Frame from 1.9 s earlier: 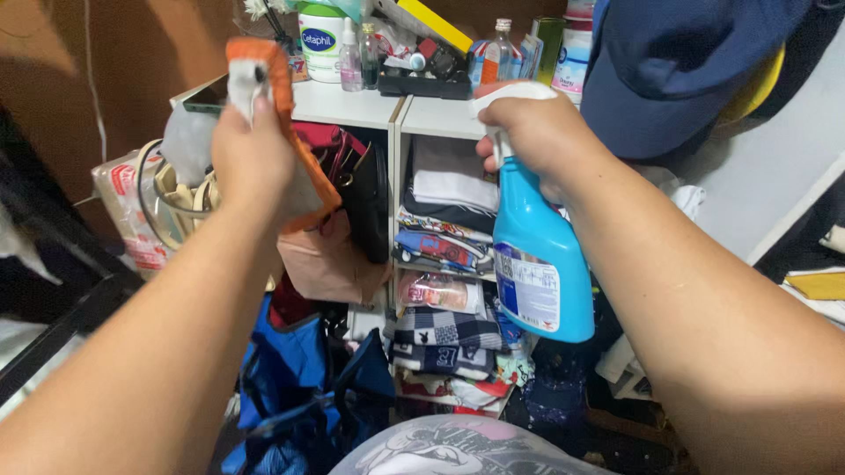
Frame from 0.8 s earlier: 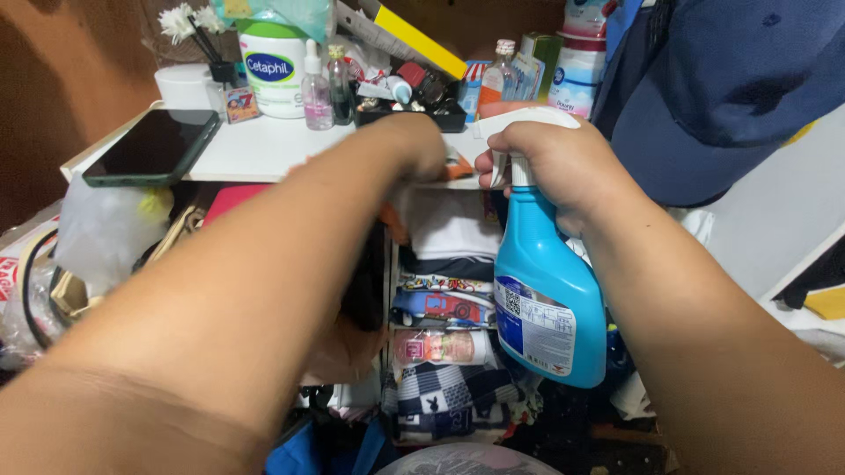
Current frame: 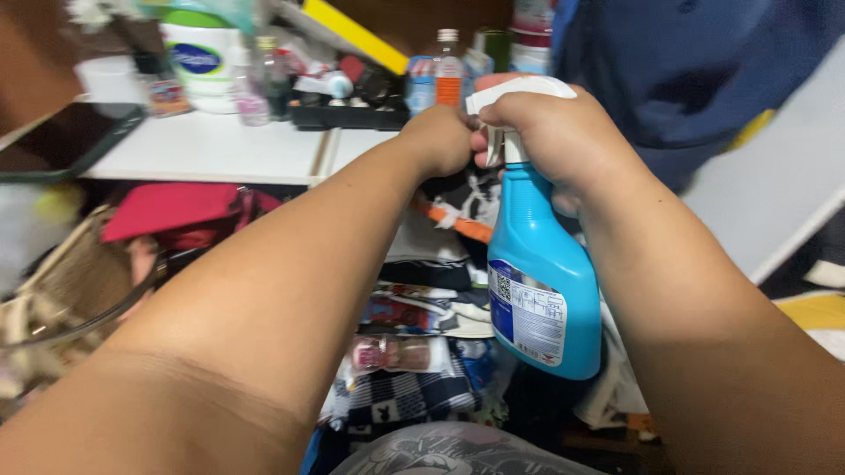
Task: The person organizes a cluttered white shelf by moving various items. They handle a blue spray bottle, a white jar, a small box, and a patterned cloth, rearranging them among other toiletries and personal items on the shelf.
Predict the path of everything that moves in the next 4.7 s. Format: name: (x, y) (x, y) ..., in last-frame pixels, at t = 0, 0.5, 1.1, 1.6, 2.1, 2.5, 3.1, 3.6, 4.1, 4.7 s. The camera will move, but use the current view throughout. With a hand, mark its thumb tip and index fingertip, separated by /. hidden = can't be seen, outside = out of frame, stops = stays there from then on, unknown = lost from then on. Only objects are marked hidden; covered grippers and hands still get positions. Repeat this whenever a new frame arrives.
blue spray bottle: (539, 255) (421, 278) (320, 330) (420, 366) outside outside hidden hidden hidden hidden
orange-edged patterned cloth: (462, 201) (531, 406) stops
black smartphone: (66, 139) (66, 139) outside outside (584, 401) outside hidden hidden hidden hidden
left hand: (475, 143)/(475, 141) (204, 140)/(188, 116) (84, 222)/outside (130, 193)/outside (530, 304)/(430, 258) outside unknown
right hand: (490, 111)/(475, 89) (339, 140)/(327, 113) (187, 199)/(168, 172) (302, 209)/(283, 168) (681, 320)/(642, 258) outside unknown

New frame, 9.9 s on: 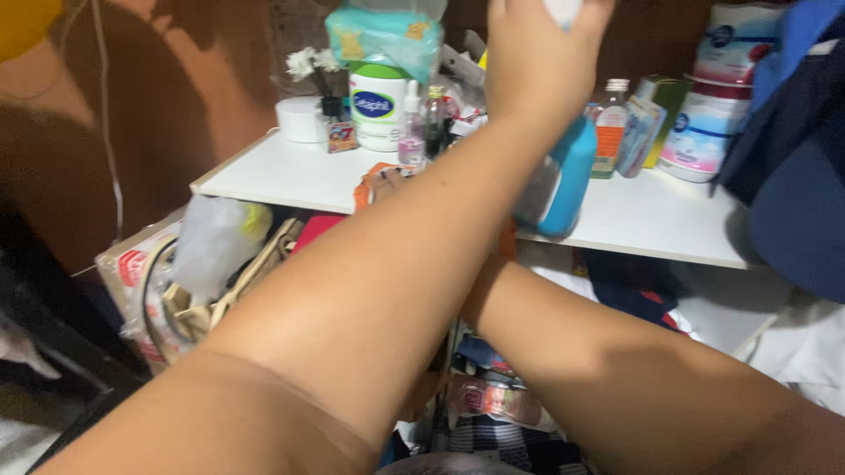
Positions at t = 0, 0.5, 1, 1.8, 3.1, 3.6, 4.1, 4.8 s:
blue spray bottle: (565, 161) (698, 146) (370, 289) stops
orange-edged patterned cloth: (393, 185) (432, 185) (507, 219) (501, 233) (437, 262) (310, 241) (319, 192) (285, 238)
clear acrylic lamp with round white base: (301, 117) (301, 117) (301, 117) (301, 117) (305, 135) (148, 163) (67, 226) (178, 183)
small reed diffuser bottle with white flower: (339, 128) (339, 128) (339, 128) (391, 147) (414, 162) stops
left hand: outside (699, 25)/outside (495, 55)/(492, 15) (399, 162)/(379, 152) (335, 140)/(294, 139) (225, 157)/(128, 129) (218, 208)/(102, 178) (250, 177)/(166, 144)
right hand: (365, 229)/(369, 185) (372, 226)/(383, 189) (406, 252)/(410, 229) (408, 236)/(415, 193) (341, 264)/(349, 226) (260, 206)/(281, 199) (276, 176)/(284, 169) (240, 166)/(266, 163)

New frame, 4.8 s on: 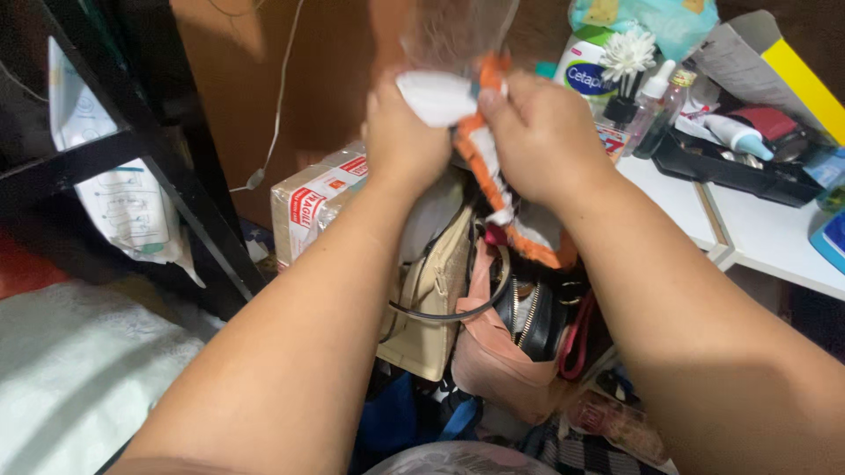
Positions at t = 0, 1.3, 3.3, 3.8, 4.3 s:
orange-edged patterned cloth: (502, 178) (462, 183) (491, 99) (476, 79) (488, 78)
clear acrylic lamp with round white base: (438, 95) (415, 98) (424, 142) (429, 146) (439, 146)
left hand: (452, 113)/(390, 63) (448, 123)/(396, 80) (461, 168)/(423, 116) (465, 178)/(425, 120) (462, 182)/(423, 124)
right hand: (481, 95)/(494, 100) (439, 111)/(452, 125) (483, 46)/(482, 33) (472, 26)/(478, 11) (473, 28)/(482, 8)

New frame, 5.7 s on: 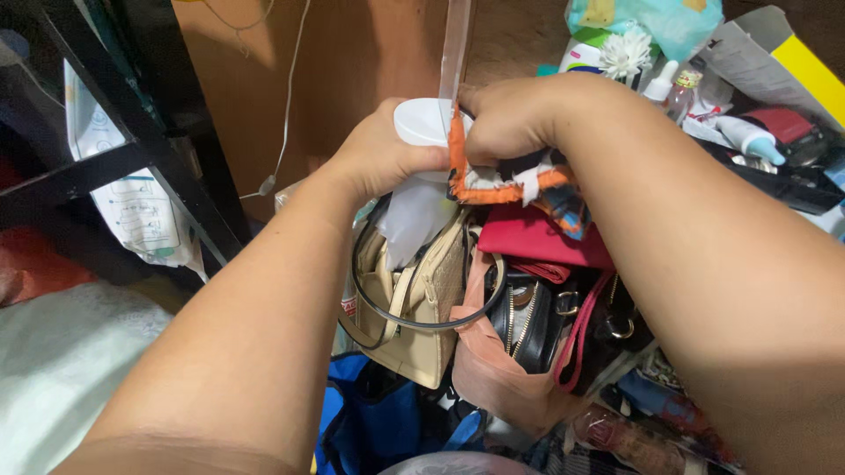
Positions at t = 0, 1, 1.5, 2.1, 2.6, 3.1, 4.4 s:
orange-edged patterned cloth: (512, 178) (485, 165) (467, 146) (487, 130) (501, 145) (447, 134) (504, 198)
clear acrylic lamp with round white base: (429, 124) (436, 120) (430, 111) (434, 107) (448, 90) (501, 66) (411, 69)
left hand: (456, 162)/(456, 130) (461, 155)/(458, 129) (456, 149)/(452, 122) (466, 135)/(407, 94) (478, 131)/(414, 56) (482, 149)/(448, 104) (437, 79)/(397, 49)
right hand: (483, 161)/(465, 113) (502, 174)/(471, 119) (498, 168)/(476, 95) (505, 133)/(487, 90) (509, 156)/(497, 92) (461, 152)/(441, 106) (462, 153)/(492, 132)

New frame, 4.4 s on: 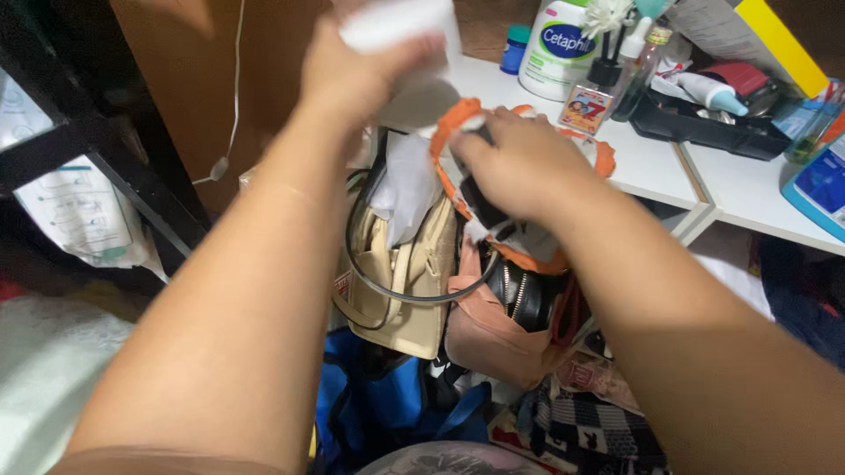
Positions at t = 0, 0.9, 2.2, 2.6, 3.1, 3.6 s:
orange-edged patterned cloth: (502, 185) (468, 139) (459, 146) (458, 183) (556, 237) (674, 276)
clear acrylic lamp with round white base: (407, 46) (367, 66) (362, 74) (399, 64) (495, 73) (511, 81)
small reed diffuser bottle with white flower: (590, 100) (590, 100) (590, 100) (590, 100) (590, 100) (647, 125)
left hand: (434, 58)/(384, 23) (420, 97)/(323, 41) (412, 109)/(312, 62) (429, 95)/(374, 54) (498, 94)/(480, 58) (631, 142)/(557, 121)
right hand: (460, 139)/(486, 115) (431, 122)/(435, 114) (437, 133)/(423, 123) (422, 147)/(423, 132) (524, 192)/(517, 156) (666, 216)/(651, 213)

